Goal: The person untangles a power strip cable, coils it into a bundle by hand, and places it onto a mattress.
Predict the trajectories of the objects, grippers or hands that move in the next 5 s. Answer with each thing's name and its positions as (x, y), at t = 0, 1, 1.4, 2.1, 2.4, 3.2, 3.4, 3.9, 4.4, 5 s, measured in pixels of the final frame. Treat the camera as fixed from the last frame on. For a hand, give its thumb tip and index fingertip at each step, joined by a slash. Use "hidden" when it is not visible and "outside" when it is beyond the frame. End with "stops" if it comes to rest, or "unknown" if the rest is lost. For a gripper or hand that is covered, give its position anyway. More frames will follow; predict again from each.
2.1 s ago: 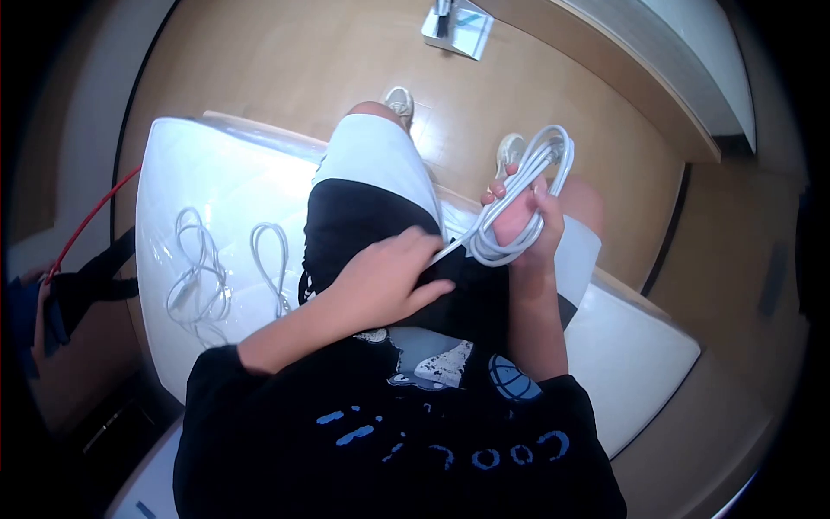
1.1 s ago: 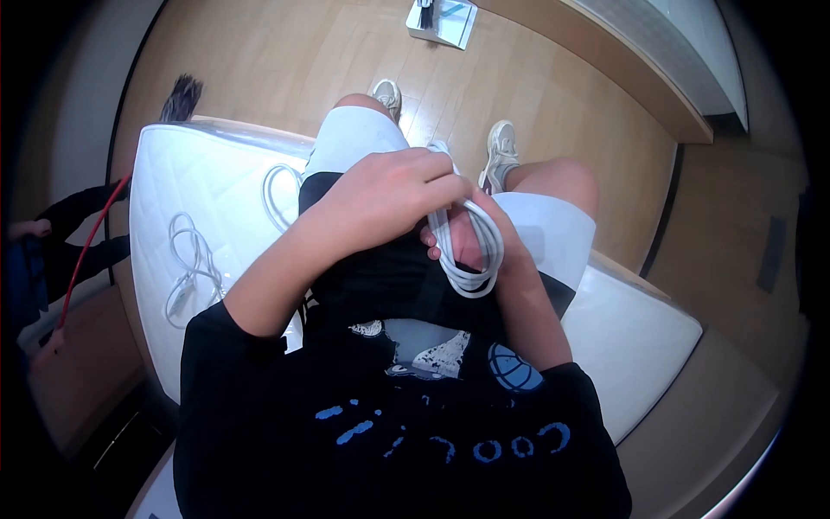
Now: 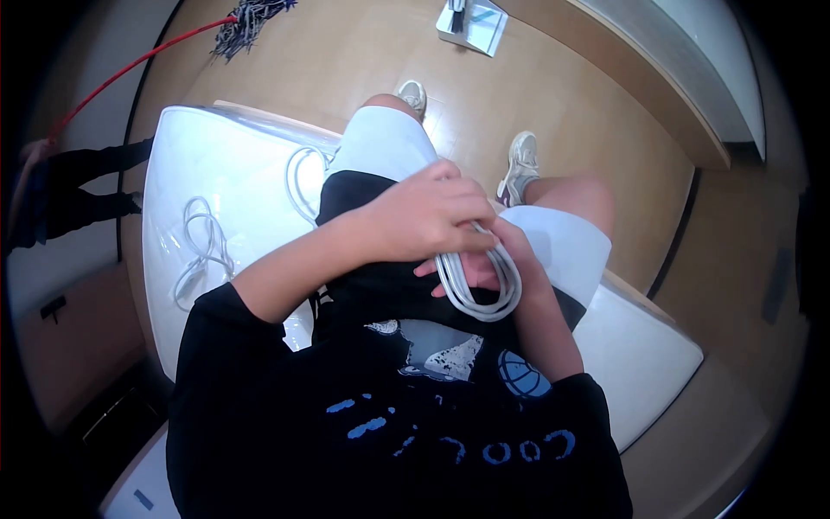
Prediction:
white power strip with long cable: (467, 259) (443, 245) (429, 303) (385, 301) (407, 240) (441, 209) (437, 213) (510, 207) (608, 253) (662, 315)
left hand: (464, 244)/(493, 238) (322, 237)/(313, 228) (306, 205)/(305, 206) (420, 250)/(412, 241) (397, 270)/(411, 198) (401, 145)/(401, 138) (412, 152)/(411, 138) (399, 193)/(413, 206) (447, 171)/(437, 180) (110, 200)/(108, 203)
right hand: (473, 209)/(429, 220) (495, 294)/(412, 233) (449, 334)/(423, 260) (414, 317)/(382, 292) (407, 316)/(409, 187) (510, 246)/(423, 142) (503, 267)/(421, 150) (596, 244)/(527, 129) (670, 352)/(636, 147) (689, 333)/(680, 212)

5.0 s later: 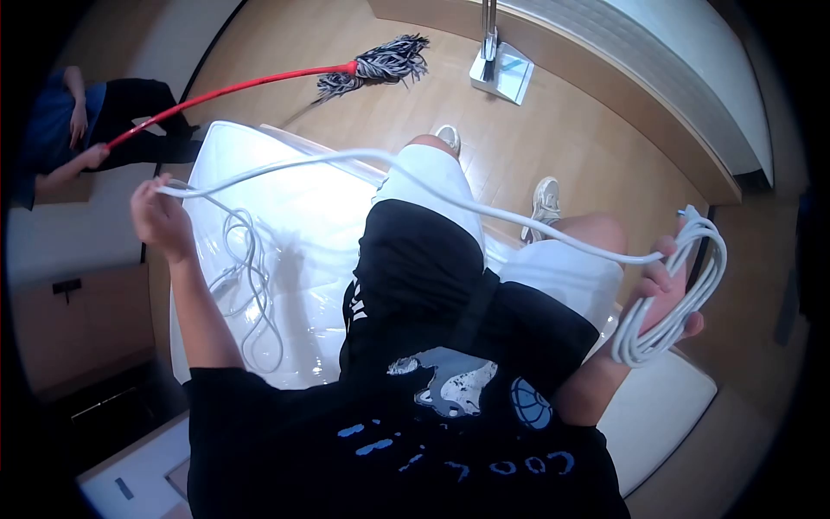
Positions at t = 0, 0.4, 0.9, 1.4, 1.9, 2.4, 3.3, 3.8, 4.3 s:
white power strip with long cable: (659, 285) (637, 259) (646, 266) (640, 261) (535, 151) (443, 141) (457, 160) (456, 155) (469, 196)
left hand: (166, 180)/(164, 182) (322, 328)/(319, 301) (461, 288)/(468, 268) (456, 258)/(455, 259) (432, 215)/(458, 211) (342, 210)/(350, 182) (422, 192)/(401, 163) (466, 266)/(425, 151) (437, 249)/(421, 156)
right hand: (695, 326)/(678, 220) (690, 285)/(647, 198) (699, 306)/(664, 203) (689, 307)/(653, 198) (646, 198)/(525, 77) (533, 187)/(437, 75) (482, 199)/(454, 111) (440, 208)/(433, 142) (586, 196)/(456, 142)

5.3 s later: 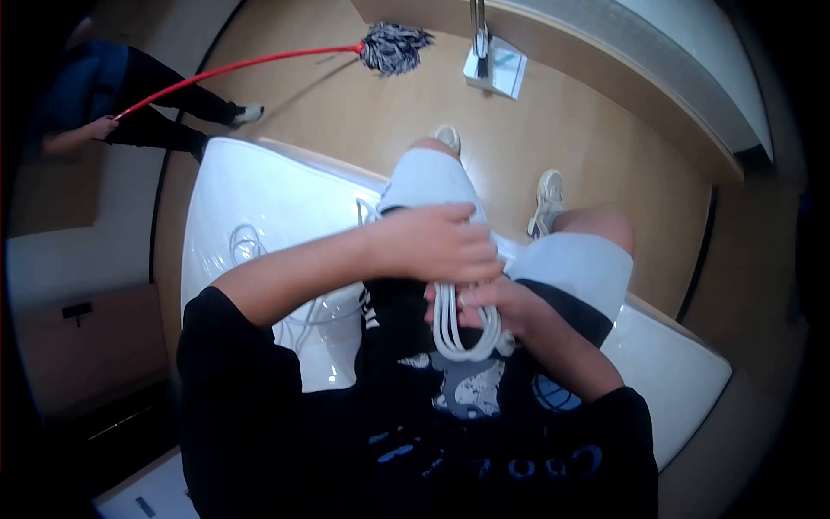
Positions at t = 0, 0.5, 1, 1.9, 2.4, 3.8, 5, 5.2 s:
white power strip with long cable: (454, 298) (482, 260) (492, 255) (497, 256) (507, 248) (498, 258) (482, 269) (511, 259)
left hand: (467, 266)/(484, 259) (396, 226)/(399, 217) (473, 211)/(473, 207) (491, 209)/(486, 207) (489, 236)/(472, 202) (491, 230)/(495, 204) (473, 222)/(493, 187) (400, 241)/(403, 210)
right hand: (464, 299)/(430, 282) (520, 296)/(460, 249) (490, 315)/(468, 251) (479, 313)/(470, 242) (530, 283)/(489, 222) (513, 227)/(477, 229) (517, 268)/(456, 269) (569, 272)/(475, 240)

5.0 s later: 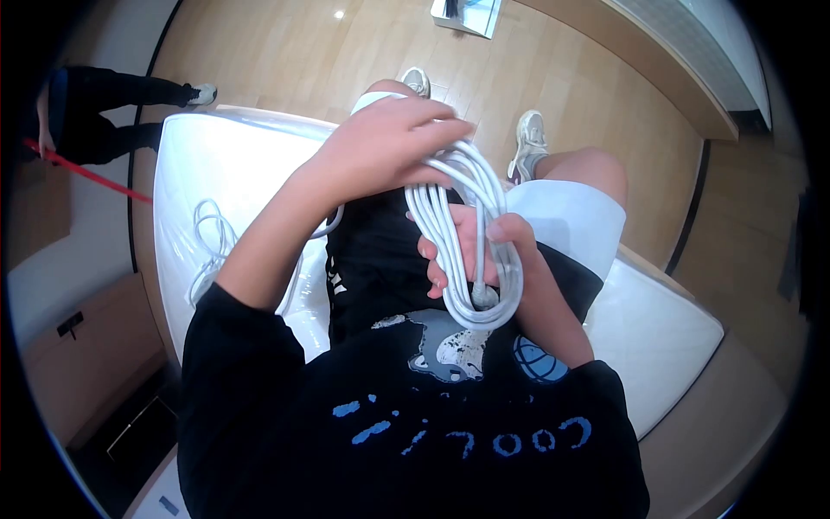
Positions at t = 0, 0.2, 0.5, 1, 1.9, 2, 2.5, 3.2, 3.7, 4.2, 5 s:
white power strip with long cable: (454, 227) (489, 214) (482, 215) (499, 202) (481, 206) (480, 206) (472, 213) (528, 192) (576, 178) (483, 232) (484, 239)
left hand: (441, 171)/(463, 128) (359, 198)/(360, 163) (381, 208)/(374, 198) (462, 164)/(454, 175) (483, 143)/(464, 132) (493, 141)/(479, 110) (522, 121)/(500, 134) (455, 273)/(455, 213) (360, 258)/(364, 248) (476, 211)/(475, 172) (495, 259)/(495, 155)
right hand: (497, 226)/(424, 228) (561, 231)/(443, 193) (543, 247)/(427, 193) (547, 242)/(468, 164) (541, 222)/(451, 169) (533, 225)/(450, 176) (523, 218)/(435, 190) (557, 226)/(521, 148) (553, 198)/(565, 135) (493, 217)/(452, 215) (493, 212)/(447, 205)

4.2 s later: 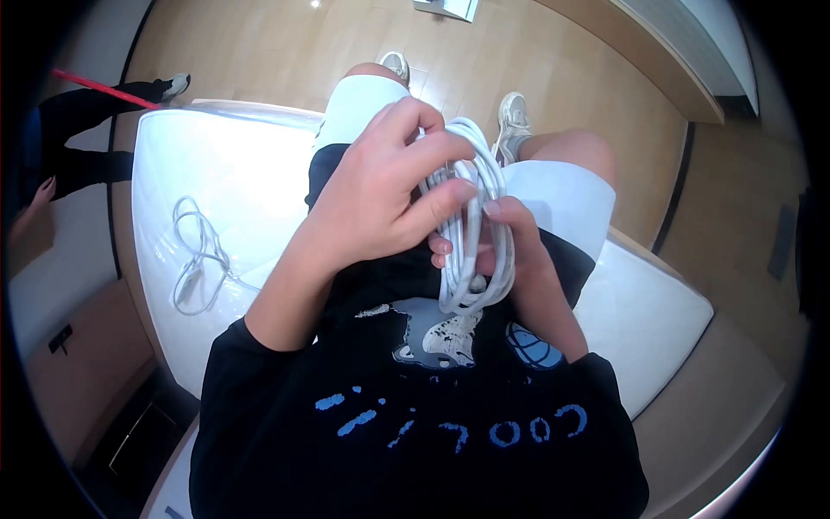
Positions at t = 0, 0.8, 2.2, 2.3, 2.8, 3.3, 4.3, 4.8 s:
white power strip with long cable: (472, 218) (472, 225) (513, 196) (511, 197) (552, 188) (621, 178) (493, 205) (483, 191)
left hand: (465, 196)/(462, 154) (485, 246)/(482, 137) (455, 235)/(478, 190) (455, 239)/(477, 191) (410, 254)/(414, 230) (362, 235)/(373, 204) (486, 187)/(478, 159) (483, 273)/(467, 229)
right hand: (482, 202)/(437, 201) (481, 196)/(431, 190) (577, 215)/(492, 140) (573, 219)/(490, 145) (619, 212)/(557, 139) (640, 174)/(609, 128) (520, 203)/(458, 185) (506, 200)/(458, 158)

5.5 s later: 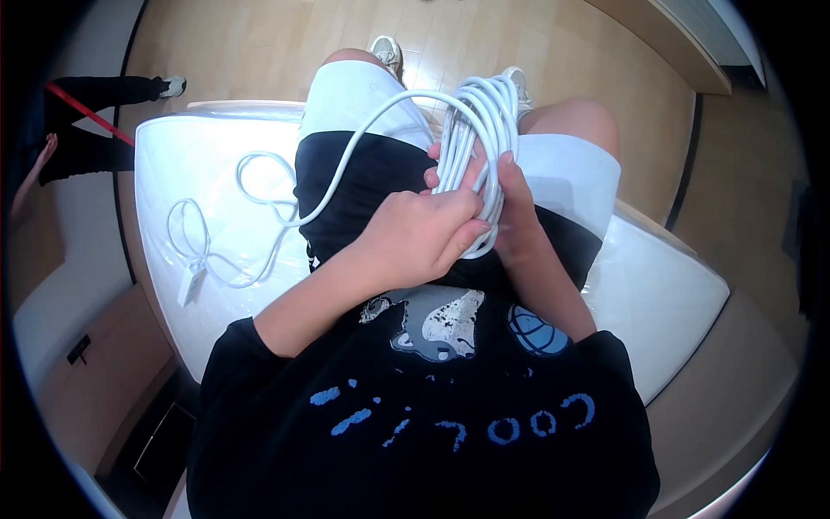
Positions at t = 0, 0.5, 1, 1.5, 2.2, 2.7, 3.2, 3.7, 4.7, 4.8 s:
white power strip with long cable: (473, 162) (478, 156) (477, 165) (479, 176) (465, 171) (508, 157) (604, 174) (487, 139) (374, 175) (376, 166)
left hand: (475, 228)/(462, 220) (491, 216)/(474, 217) (472, 232)/(456, 218) (365, 187)/(359, 164) (418, 217)/(427, 175) (444, 223)/(449, 178) (320, 190)/(319, 169) (227, 179)/(248, 165) (351, 181)/(296, 92) (387, 203)/(294, 91)
right hand: (507, 151)/(441, 139) (539, 167)/(442, 140) (492, 200)/(443, 138) (537, 210)/(445, 136) (521, 205)/(447, 116) (577, 191)/(505, 108) (716, 248)/(620, 41) (661, 182)/(457, 10) (380, 177)/(356, 166) (386, 176)/(363, 167)

